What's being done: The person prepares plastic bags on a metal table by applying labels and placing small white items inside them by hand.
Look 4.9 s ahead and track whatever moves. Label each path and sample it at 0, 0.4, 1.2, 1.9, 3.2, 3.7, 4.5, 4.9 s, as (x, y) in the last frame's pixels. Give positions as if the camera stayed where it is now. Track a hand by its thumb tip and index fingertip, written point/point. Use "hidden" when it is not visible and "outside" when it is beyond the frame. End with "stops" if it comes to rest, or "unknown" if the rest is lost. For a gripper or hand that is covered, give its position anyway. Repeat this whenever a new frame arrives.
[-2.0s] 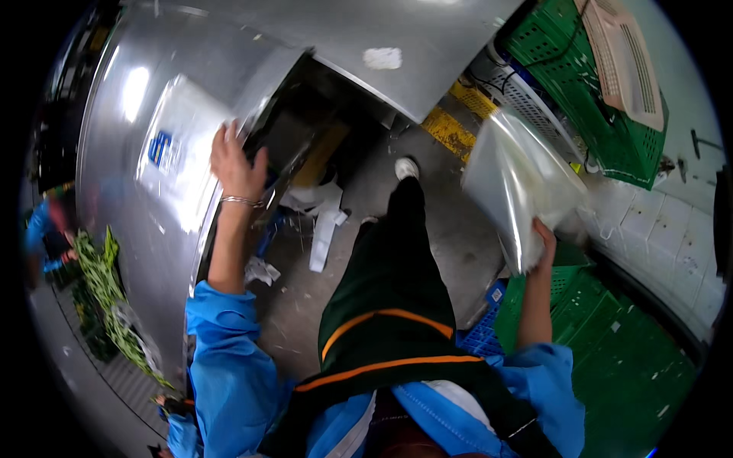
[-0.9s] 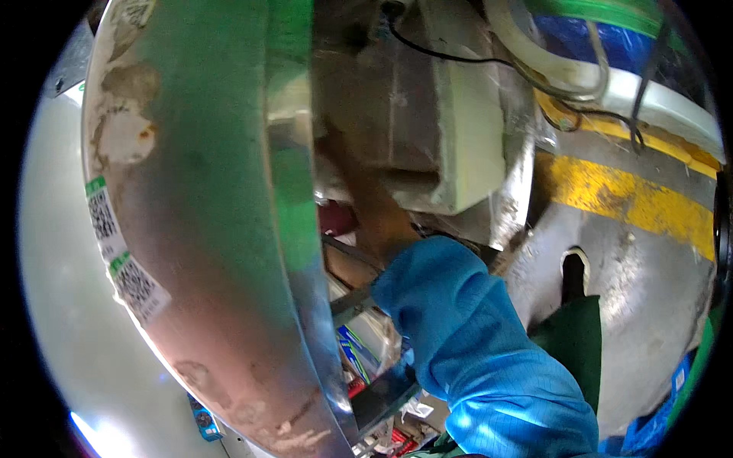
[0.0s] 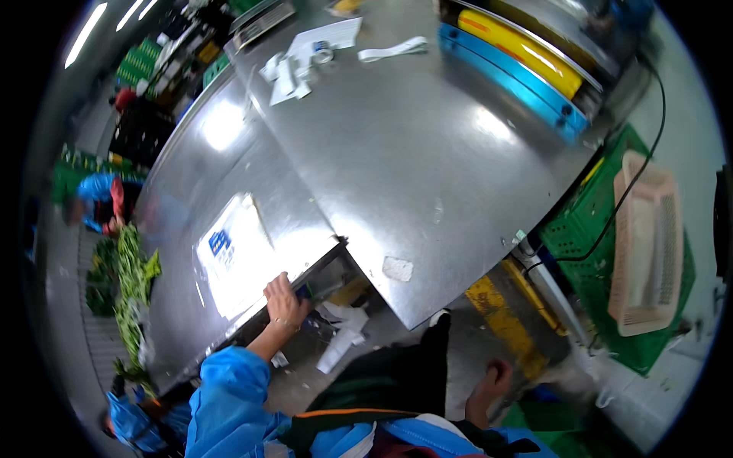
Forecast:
strip of QR code labels: (393, 49) (393, 49) (388, 48) (219, 128) (151, 368) (175, 406) (158, 348) (136, 349)
left hand: (301, 299)/(283, 274) (316, 297)/(304, 269) (261, 265)/(260, 271) (230, 164)/(231, 163) (163, 365)/(162, 360) (171, 401)/(181, 391) (194, 385)/(201, 382) (112, 409)/(101, 391)
right hand: (491, 364)/(492, 359) (263, 253)/(258, 242) (396, 65)/(392, 45) (231, 119)/(225, 121) (159, 353)/(167, 354) (204, 373)/(208, 368) (143, 301)/(151, 309) (132, 315)/(136, 310)

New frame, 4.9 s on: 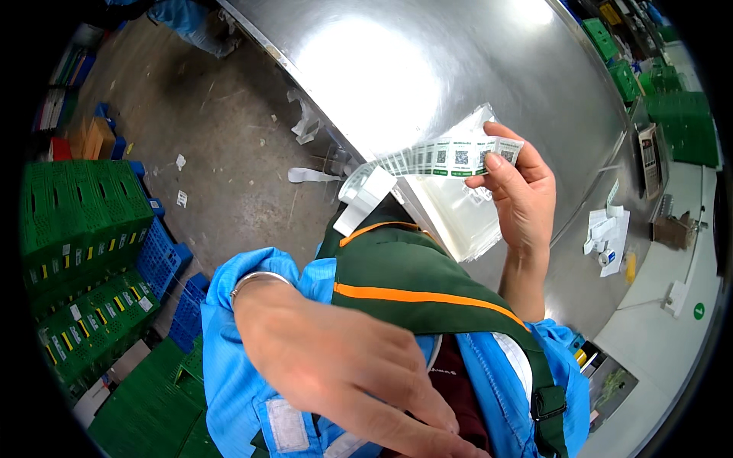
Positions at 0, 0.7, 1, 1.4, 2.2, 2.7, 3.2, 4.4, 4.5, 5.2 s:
strip of QR code labels: (418, 159) (447, 204) (441, 214) (456, 218) (450, 201) (466, 210) (452, 204) (444, 214) (442, 210) (453, 226)
clear bag with blue label: (458, 200) (458, 200) (458, 200) (458, 200) (482, 181) (561, 137) (561, 137) hidden hidden hidden
left hand: (393, 443)/(447, 439) (464, 193)/(460, 192) (449, 211)/(459, 182) (463, 220)/(474, 201) (454, 200)/(458, 195) (481, 207)/(467, 205) (455, 200)/(458, 194) (454, 209)/(450, 195) (451, 205)/(451, 189) (468, 218)/(452, 213)
right hand: (491, 155)/(483, 128) (475, 203)/(480, 183) (503, 201)/(506, 193) (489, 195)/(487, 189) (494, 205)/(490, 203) (483, 213)/(484, 203) (483, 218)/(495, 200) (499, 188)/(507, 186) (505, 188)/(519, 183) (517, 186)/(513, 183)

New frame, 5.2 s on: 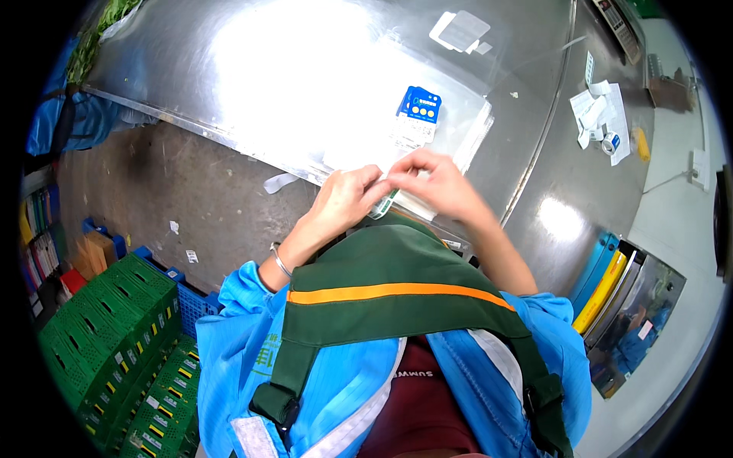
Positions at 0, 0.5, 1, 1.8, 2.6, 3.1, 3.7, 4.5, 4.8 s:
strip of QR code labels: (384, 199) (360, 184) (383, 197) (371, 189) (343, 178) (383, 204) (364, 187) (385, 209) (364, 202)
clear bag with blue label: hidden hidden (407, 134) (424, 104) (449, 44) hidden hidden hidden hidden
clear bag with blue label: hidden hidden hidden hidden (410, 138) (446, 40) (446, 40) hidden hidden
clear bag with blue label: hidden hidden hidden hidden hidden (407, 134) (411, 138) (451, 39) (451, 39)
left hand: (392, 185)/(375, 187) (357, 180)/(365, 166) (385, 186)/(370, 188) (368, 181)/(368, 179) (338, 174)/(348, 152) (389, 189)/(380, 183) (358, 182)/(368, 167) (394, 191)/(380, 193) (371, 183)/(368, 165)
right hand: (445, 116)/(443, 114) (442, 154)/(449, 129) (417, 158)/(418, 150) (487, 114)/(482, 113) (435, 173)/(436, 160) (400, 173)/(400, 164) (435, 178)/(435, 172) (406, 170)/(405, 160) (435, 125)/(449, 115)

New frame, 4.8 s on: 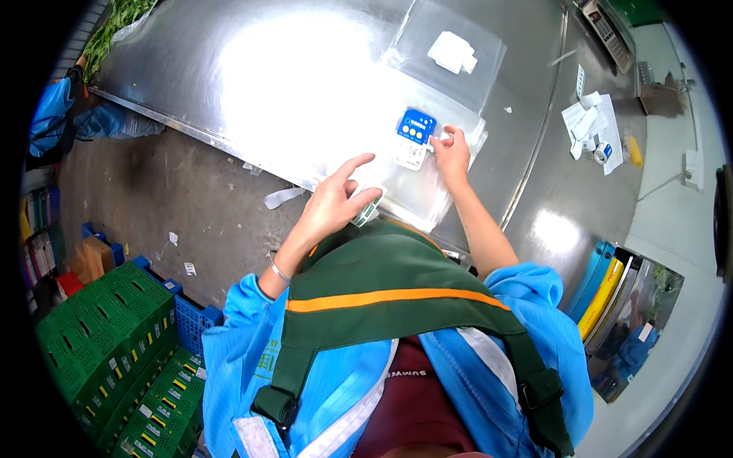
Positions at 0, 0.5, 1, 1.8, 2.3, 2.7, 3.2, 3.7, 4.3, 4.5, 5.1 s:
strip of QR code labels: (366, 210) (369, 202) (366, 207) (368, 201) (379, 206) (302, 174) (358, 200) (370, 209) (354, 219) (366, 224) (353, 214)
clear bag with blue label: (408, 152) (415, 135) (445, 55) (445, 55) hidden hidden hidden hidden hidden hidden hidden
clear bag with blue label: hidden hidden (410, 149) (410, 148) (438, 53) (438, 53) (438, 53) (438, 53) hidden hidden hidden
clear bag with blue label: hidden hidden hidden hidden (410, 151) (410, 151) (410, 149) (408, 152) (446, 57) stops
left hand: (374, 191)/(371, 175) (367, 190)/(367, 190) (376, 191)/(371, 178) (368, 190)/(366, 197) (382, 197)/(368, 199) (294, 158)/(303, 144) (354, 189)/(357, 188) (368, 196)/(354, 204) (356, 203)/(341, 204) (375, 211)/(354, 212) (363, 204)/(349, 200)
right hand: (433, 138)/(446, 129) (472, 138)/(469, 136) (440, 140)/(442, 138) (440, 178)/(438, 177) (427, 139)/(425, 140) (434, 186)/(439, 163) (435, 186)/(438, 184) (424, 198)/(424, 184) (395, 185)/(393, 173) (420, 149)/(420, 150) (439, 144)/(440, 146)

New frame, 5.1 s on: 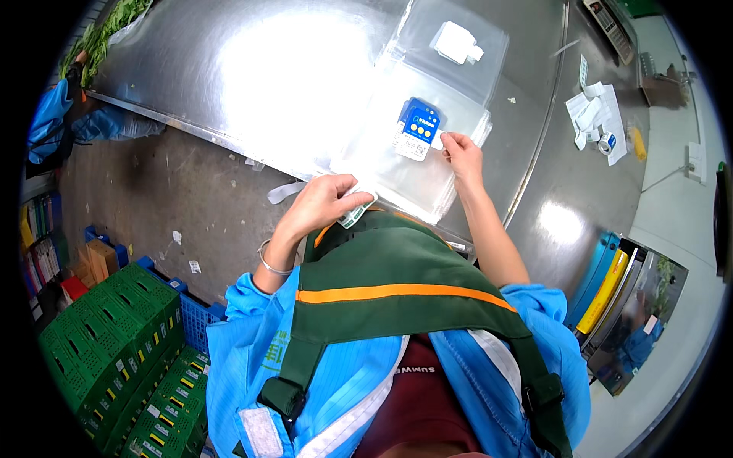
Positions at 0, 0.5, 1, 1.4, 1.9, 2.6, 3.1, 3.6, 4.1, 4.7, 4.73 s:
strip of QR code labels: (357, 208) (342, 199) (373, 214) (252, 236) (355, 199) (368, 189) (347, 184) (374, 196) (349, 187) (373, 201) (375, 201)
clear bag with blue label: (411, 144) (412, 146) (448, 44) (448, 44) (448, 44) hidden hidden hidden hidden hidden hidden
clear bag with blue label: hidden hidden (410, 145) (410, 145) (413, 144) (445, 45) (445, 45) hidden hidden hidden hidden
clear bag with blue label: hidden hidden hidden hidden hidden (410, 140) (411, 145) (451, 45) (451, 45) hidden hidden
left hand: (367, 198)/(353, 195) (339, 194)/(346, 185) (380, 205)/(363, 205) (246, 235)/(241, 215) (354, 190)/(357, 187) (381, 189)/(366, 187) (346, 180)/(354, 167) (381, 188)/(367, 188) (354, 183)/(358, 166) (380, 185)/(369, 185) (380, 186)/(368, 186)
right hand: (442, 136)/(443, 138) (429, 187)/(430, 179) (393, 178)/(393, 173) (445, 158)/(451, 137) (440, 178)/(442, 174) (403, 151)/(404, 148) (431, 188)/(430, 175) (422, 141)/(426, 137) (439, 161)/(450, 137) (411, 152)/(411, 149) (411, 149)/(412, 146)

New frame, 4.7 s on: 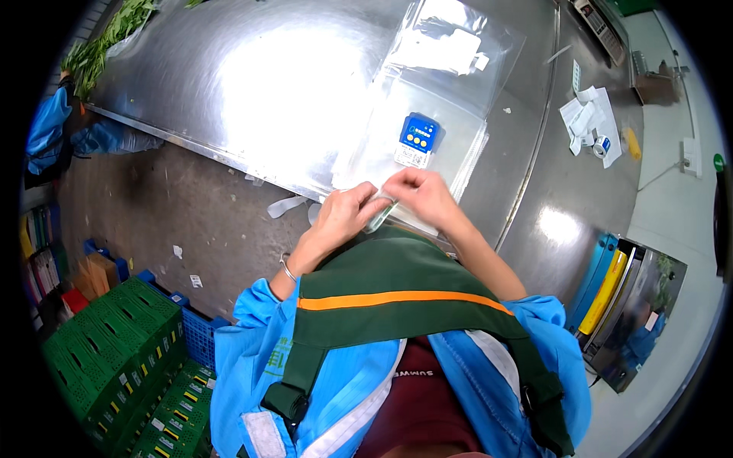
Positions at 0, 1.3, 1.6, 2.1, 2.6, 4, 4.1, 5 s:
strip of QR code labels: (378, 215) (364, 201) (347, 191) (361, 202) (363, 208) (363, 206) (359, 204) (345, 190)
clear bag with blue label: (411, 155) (411, 155) (413, 155) (413, 156) (418, 144) (449, 58) (449, 58) hidden
clear bag with blue label: hidden hidden hidden hidden hidden (413, 153) (414, 156) (450, 57)
left hand: (383, 201)/(371, 200) (375, 200)/(362, 191) (351, 191)/(353, 178) (361, 192)/(361, 190) (365, 197)/(363, 198) (362, 194)/(358, 201) (362, 192)/(361, 197) (354, 186)/(352, 168)
right hand: (413, 163)/(413, 160) (439, 146)/(445, 144) (433, 195)/(437, 172) (438, 193)/(442, 189) (476, 149)/(472, 152) (443, 187)/(446, 177) (441, 189)/(443, 184) (449, 162)/(460, 144)

